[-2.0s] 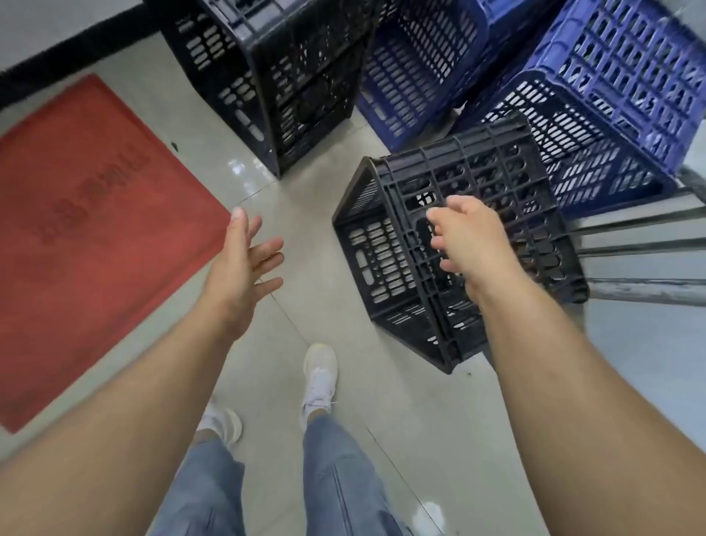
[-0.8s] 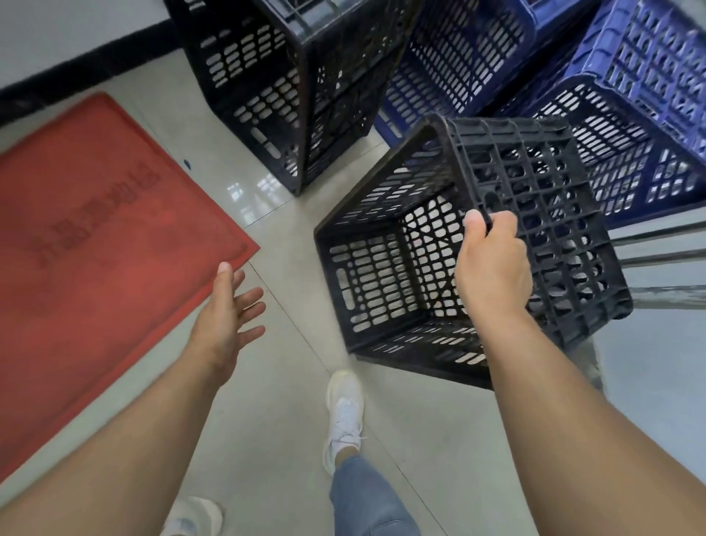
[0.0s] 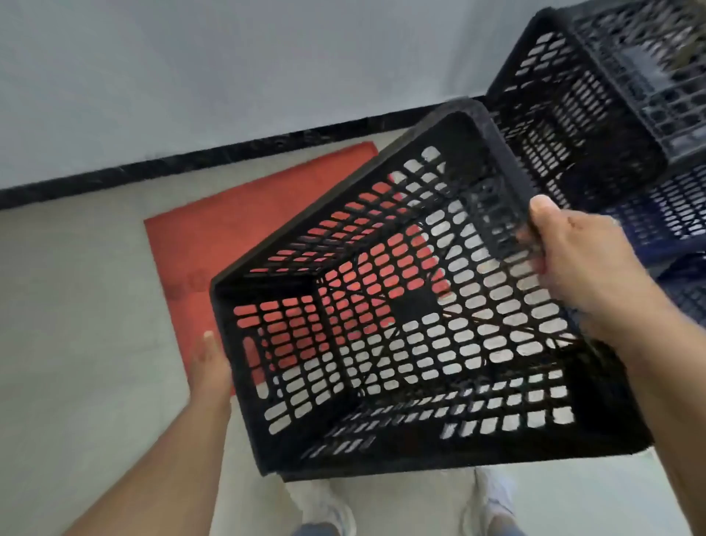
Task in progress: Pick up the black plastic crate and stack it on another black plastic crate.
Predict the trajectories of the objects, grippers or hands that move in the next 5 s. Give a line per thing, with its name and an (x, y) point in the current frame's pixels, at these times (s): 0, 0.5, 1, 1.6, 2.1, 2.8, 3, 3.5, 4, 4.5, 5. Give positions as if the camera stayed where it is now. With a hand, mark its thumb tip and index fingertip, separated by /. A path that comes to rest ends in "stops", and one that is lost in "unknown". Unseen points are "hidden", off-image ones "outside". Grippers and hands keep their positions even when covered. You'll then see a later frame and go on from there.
black plastic crate: (419, 304) (274, 282) (183, 309) (57, 433) (49, 432) (76, 423) (78, 422) (98, 414) (73, 421) (28, 436) (28, 436)
left hand: (207, 332)/(216, 343) (42, 353)/(67, 359) outside outside outside outside outside outside outside outside outside
right hand: (532, 194)/(511, 243) (331, 145)/(327, 186) (183, 175)/(192, 191) outside outside outside outside outside outside outside (27, 333)/(41, 344)

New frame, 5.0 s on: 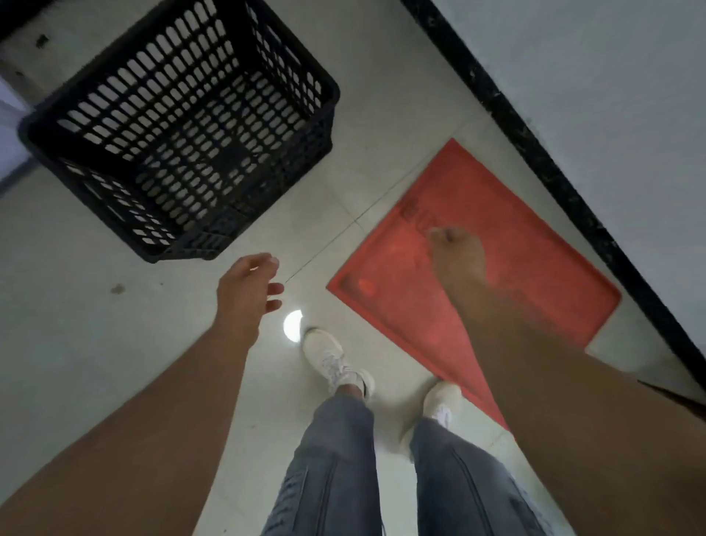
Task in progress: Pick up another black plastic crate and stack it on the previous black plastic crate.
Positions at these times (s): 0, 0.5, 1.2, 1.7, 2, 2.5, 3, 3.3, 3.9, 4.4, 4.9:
black plastic crate with cracked corner: (667, 452) (667, 452) (667, 452) (667, 452) outside outside outside outside outside (655, 380) (582, 319)
left hand: (274, 260)/(274, 256) (497, 338)/(476, 327) outside outside outside outside outside outside/(701, 402) (657, 342)/(620, 318) (537, 270)/(511, 267) (519, 237)/(502, 236)
right hand: (431, 233)/(424, 246) (642, 397)/(593, 378) outside outside outside outside outside outside outside outside (672, 374)/(652, 371)

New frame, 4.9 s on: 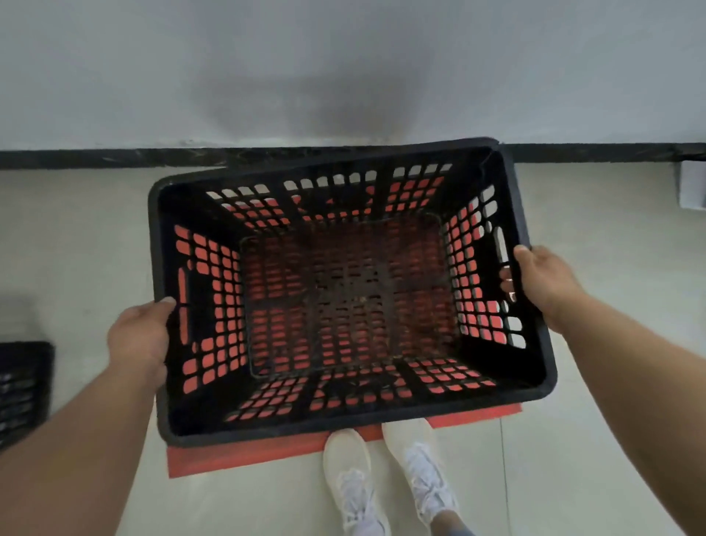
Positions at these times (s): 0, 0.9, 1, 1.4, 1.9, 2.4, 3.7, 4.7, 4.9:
black plastic crate with cracked corner: (351, 293) (347, 287) (345, 283) (300, 292) outside outside outside outside outside
left hand: (171, 296)/(173, 305) (153, 293)/(174, 306) (157, 294)/(176, 306) (9, 364)/(47, 370) unknown
right hand: (518, 242)/(504, 254) (525, 251)/(504, 266) (524, 249)/(504, 264) (503, 186)/(481, 216) outside/(216, 138) unknown

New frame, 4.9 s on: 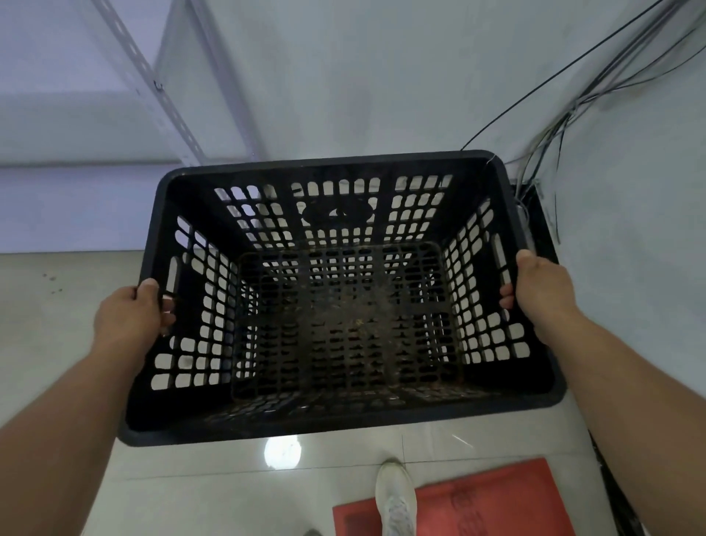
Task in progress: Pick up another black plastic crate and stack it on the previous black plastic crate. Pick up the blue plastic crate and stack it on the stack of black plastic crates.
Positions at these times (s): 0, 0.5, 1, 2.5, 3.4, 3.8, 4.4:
black plastic crate with cracked corner: (340, 301) (337, 303) (334, 305) (327, 222) (327, 222) (327, 222) hidden
left hand: (151, 276)/(167, 293) (152, 277)/(157, 292) (138, 380)/(133, 352) (323, 524)/(328, 489) outside unknown
right hand: (521, 254)/(506, 266) (525, 254)/(504, 279) (541, 336)/(541, 329) outside/(574, 534) unknown

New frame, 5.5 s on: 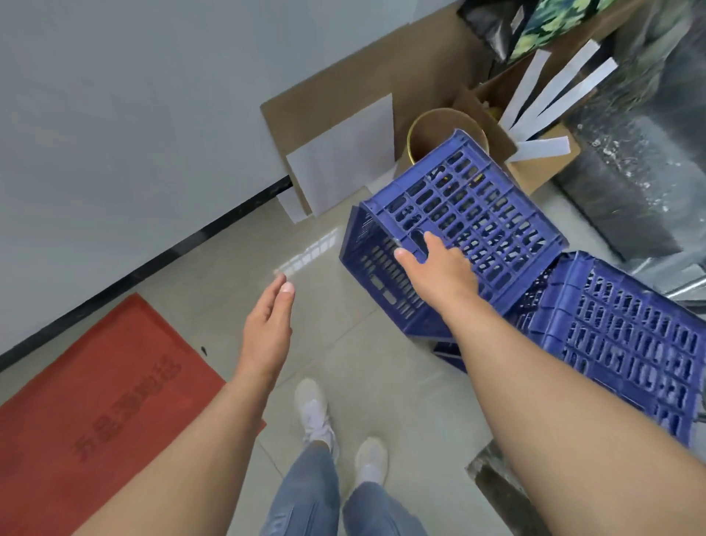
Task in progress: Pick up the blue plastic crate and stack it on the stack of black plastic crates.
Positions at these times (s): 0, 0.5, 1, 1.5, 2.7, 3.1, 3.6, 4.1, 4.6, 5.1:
blue plastic crate: (452, 238) (464, 233) (465, 221) (421, 238) (169, 399) (113, 432) (130, 431) (136, 418) (94, 445) outside
left hand: (286, 282)/(281, 269) (291, 282)/(296, 279) (276, 324)/(280, 316) (220, 360)/(228, 349) outside outside outside outside outside outside
right hand: (399, 245)/(428, 230) (399, 250)/(415, 240) (400, 249)/(419, 234) (357, 249)/(377, 231) (101, 380)/(112, 386) (86, 395)/(95, 394) (108, 402)/(114, 408) (106, 401)/(110, 413) (27, 426)/(29, 435) outside

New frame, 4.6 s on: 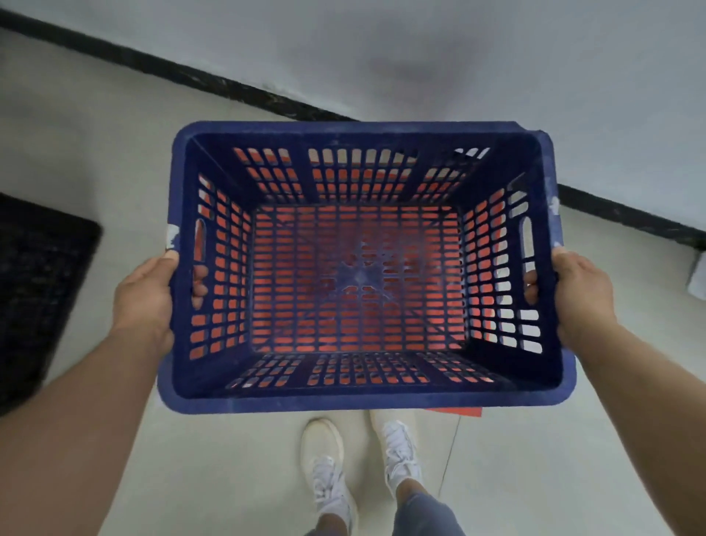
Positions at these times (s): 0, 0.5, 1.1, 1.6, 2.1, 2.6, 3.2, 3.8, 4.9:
blue plastic crate: (364, 271) (96, 275) hidden hidden hidden hidden hidden hidden hidden
left hand: (176, 252)/(196, 258) outside unknown
right hand: (551, 257)/(531, 264) outside unknown

